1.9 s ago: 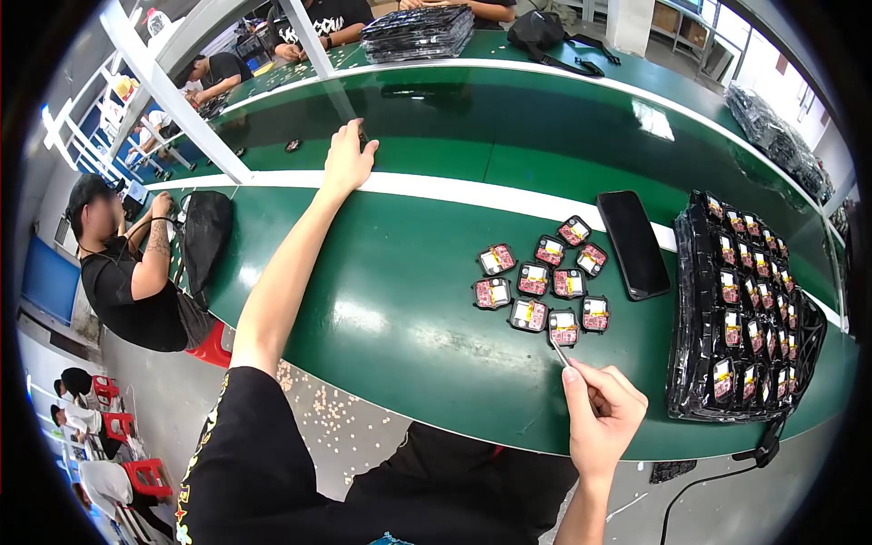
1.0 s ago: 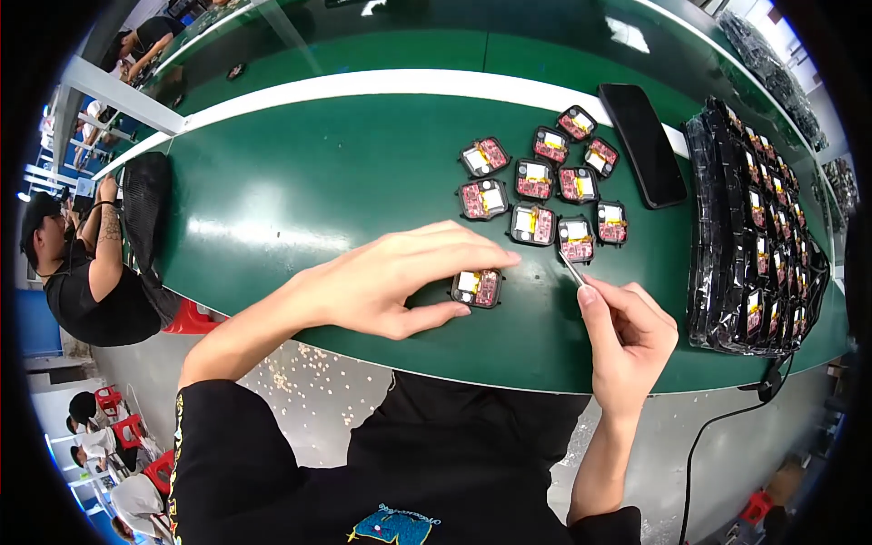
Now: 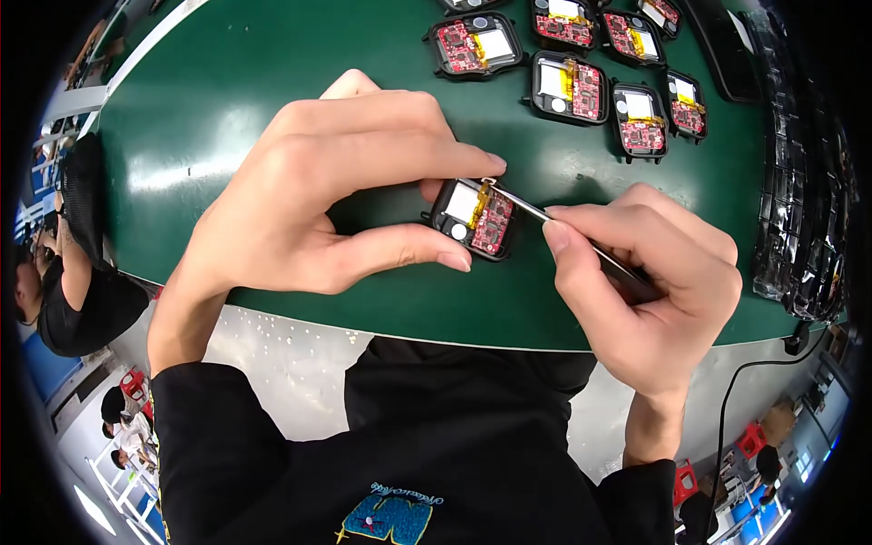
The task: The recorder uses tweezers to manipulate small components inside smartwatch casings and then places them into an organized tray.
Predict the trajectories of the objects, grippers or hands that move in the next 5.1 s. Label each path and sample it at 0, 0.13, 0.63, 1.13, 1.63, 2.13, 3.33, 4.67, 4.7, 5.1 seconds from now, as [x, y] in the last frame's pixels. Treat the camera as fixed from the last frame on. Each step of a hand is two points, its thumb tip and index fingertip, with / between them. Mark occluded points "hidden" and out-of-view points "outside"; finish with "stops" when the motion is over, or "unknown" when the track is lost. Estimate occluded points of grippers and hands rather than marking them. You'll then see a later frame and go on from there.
metal tweezers: [542, 217] [541, 215] [536, 209] [537, 205] [543, 212] [535, 210] [594, 216] [578, 192] [577, 190] [589, 199]
open black smartwatch casing: [474, 218] [473, 218] [480, 212] [468, 212] [465, 230] [467, 223] [473, 192] outside stops
open black smartwatch casing: [117, 21] [117, 21] [117, 21] [117, 21] [117, 21] [117, 21] [117, 21] [334, 216] [333, 211] [372, 197]
left hand: [441, 285]/[477, 167] [439, 289]/[477, 165] [443, 274]/[462, 160] [436, 268]/[466, 165] [434, 261]/[481, 173] [428, 249]/[472, 184] [456, 235]/[492, 141] [368, 244]/[365, 117] [372, 253]/[362, 124] [401, 255]/[338, 122]
right hand: [563, 233]/[560, 217] [563, 229]/[562, 212] [560, 234]/[560, 201] [562, 226]/[559, 200] [568, 230]/[563, 213] [557, 229]/[554, 214] [600, 234]/[611, 213] [593, 215]/[602, 192] [591, 214]/[600, 190] [601, 224]/[612, 199]

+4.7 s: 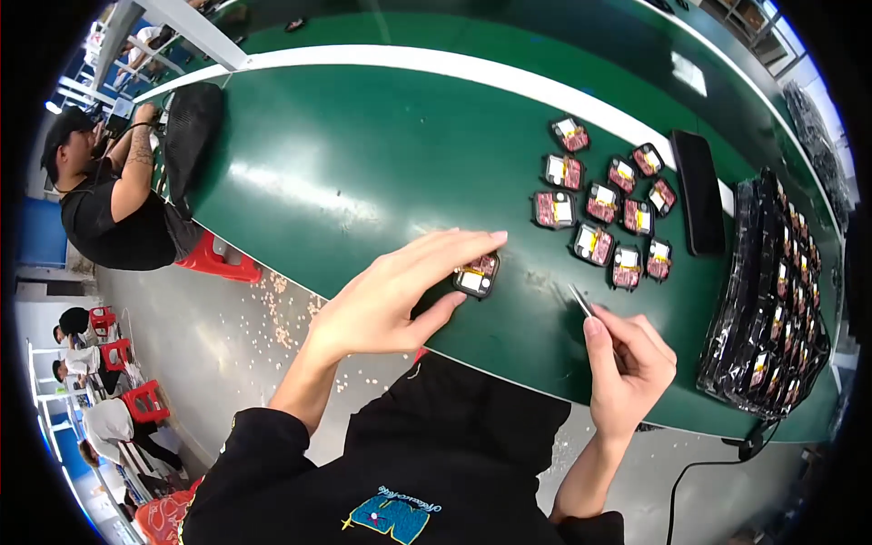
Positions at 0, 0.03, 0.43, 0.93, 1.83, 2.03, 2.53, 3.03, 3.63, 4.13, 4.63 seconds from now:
metal tweezers: [585, 305] [584, 304] [590, 310] [553, 326] [541, 320] [539, 320] [539, 321] [537, 329] stops
open black smartwatch casing: [477, 274] [476, 271] [490, 276] [514, 318] [518, 314] [517, 314] [513, 315] [505, 320] stops
left hand: [460, 300]/[497, 231] [460, 306]/[495, 234] [472, 315]/[479, 226] [487, 346]/[505, 291] [490, 350]/[503, 292] [492, 350]/[503, 292] [487, 354]/[501, 293] [476, 359]/[494, 294] [472, 350]/[493, 299] stops
right hand: [590, 320]/[598, 308] [589, 320]/[597, 306] [593, 325]/[603, 312] [564, 334]/[568, 320] [555, 336]/[555, 315] [555, 337]/[553, 317] [553, 336]/[551, 318] [553, 344]/[550, 327] [552, 344]/[547, 329] stops

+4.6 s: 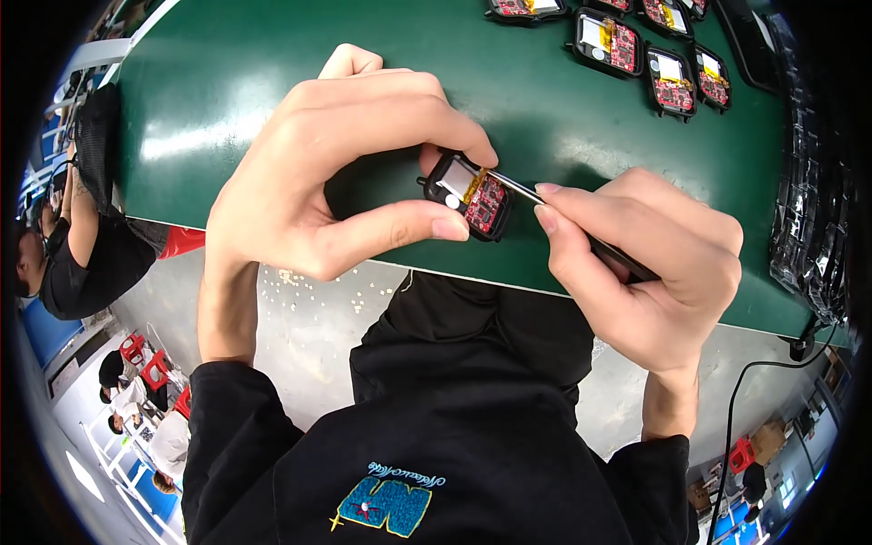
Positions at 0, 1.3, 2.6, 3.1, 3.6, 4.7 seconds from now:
metal tweezers: [531, 196] [600, 172] [585, 173] [559, 190] [568, 186] [562, 200]
open black smartwatch casing: [467, 193] outside outside outside hidden hidden
open black smartwatch casing: hidden hidden [344, 53] [533, 181] [527, 179] [501, 193]
left hand: [436, 250]/[457, 153] outside [378, 119]/[368, 46] [475, 228]/[504, 141] [475, 238]/[504, 139] [450, 265]/[483, 151]
right hand: [561, 212]/[551, 191] [607, 192]/[618, 162] [596, 191]/[604, 162] [582, 211]/[587, 197] [594, 206]/[594, 183] [590, 225]/[584, 195]

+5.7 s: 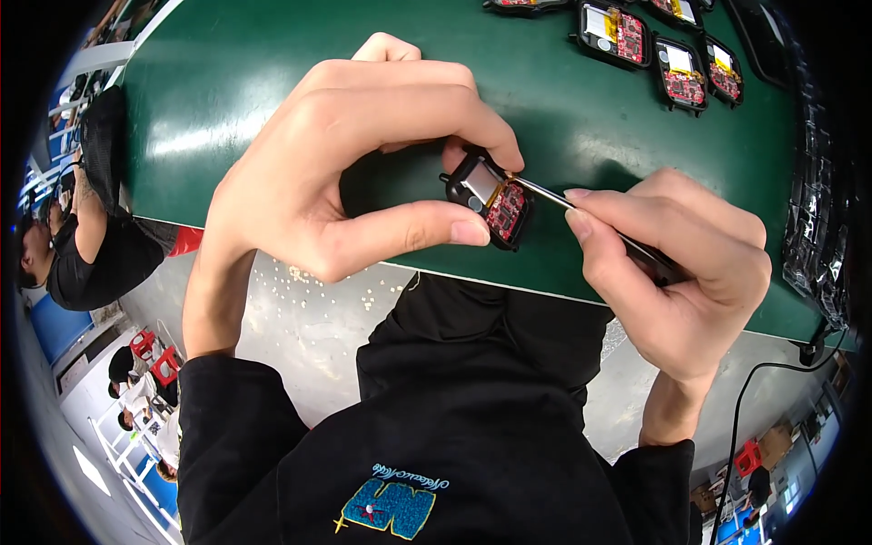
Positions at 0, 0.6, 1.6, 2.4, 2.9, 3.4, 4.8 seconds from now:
metal tweezers: [560, 200] [555, 200] [555, 199] [567, 201] [559, 207] [602, 211] [628, 207]
open black smartwatch casing: [489, 198] [488, 197] [485, 196] [488, 198] [484, 205] [500, 197] outside
left hand: [454, 256]/[484, 160] [448, 256]/[478, 160] [446, 256]/[471, 153] [453, 259]/[486, 154] [445, 255]/[482, 164] [453, 239]/[508, 153] outside
right hand: [592, 226]/[584, 200] [588, 221]/[578, 197] [592, 219]/[581, 200] [596, 222]/[590, 194] [591, 227]/[579, 202] [623, 237]/[627, 206] [622, 218]/[644, 193]

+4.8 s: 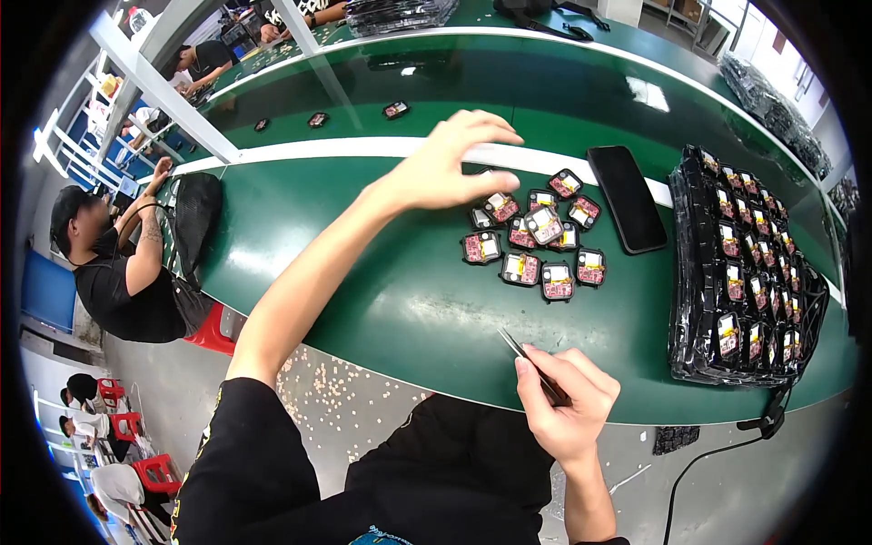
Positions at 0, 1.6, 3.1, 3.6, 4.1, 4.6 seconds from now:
metal tweezers: [523, 356] [503, 347] [487, 343] [482, 348] stops
open black smartwatch casing: [396, 109] [445, 336] [447, 335] [444, 340] stops
left hand: [507, 187]/[511, 142] [434, 368]/[460, 317] [434, 378]/[450, 318] [434, 381]/[450, 323] [437, 379]/[444, 333] [436, 382]/[446, 330]
right hand: [522, 362]/[529, 347] [514, 356]/[513, 344] [502, 353]/[498, 336] [499, 358]/[493, 344] stops

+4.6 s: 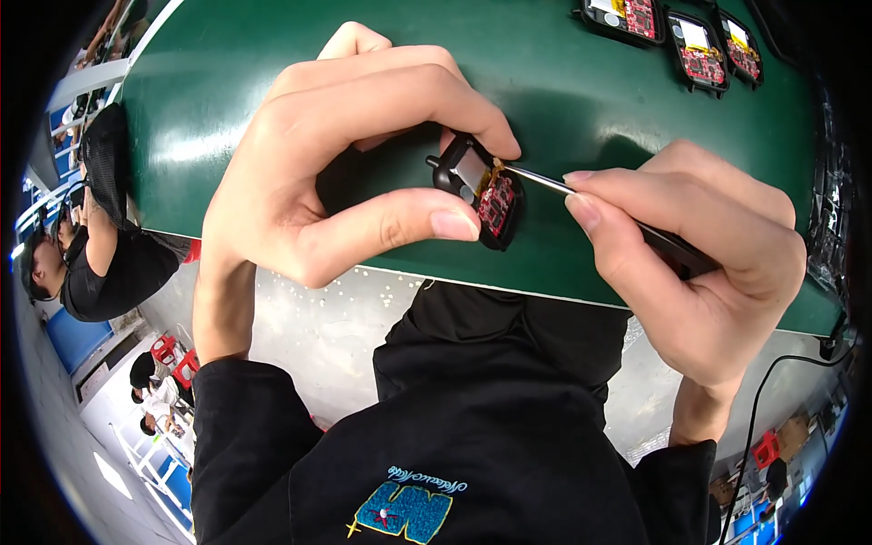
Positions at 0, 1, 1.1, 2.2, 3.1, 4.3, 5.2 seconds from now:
metal tweezers: [557, 185] [615, 167] [612, 165] [619, 163] [616, 176] [575, 162] [577, 187]
open black smartwatch casing: [478, 191] [485, 168] [480, 169] outside outside outside hidden
open black smartwatch casing: hidden hidden hidden outside [472, 141] [505, 159] [493, 195]
left hand: [474, 282]/[473, 144] [469, 220]/[492, 119] [468, 216]/[486, 119] unknown
right hand: [597, 210]/[585, 181] [637, 195]/[644, 161] [634, 192]/[642, 160] [631, 186]/[638, 152] [638, 196]/[639, 171] [609, 191]/[613, 153] [607, 208]/[605, 181]

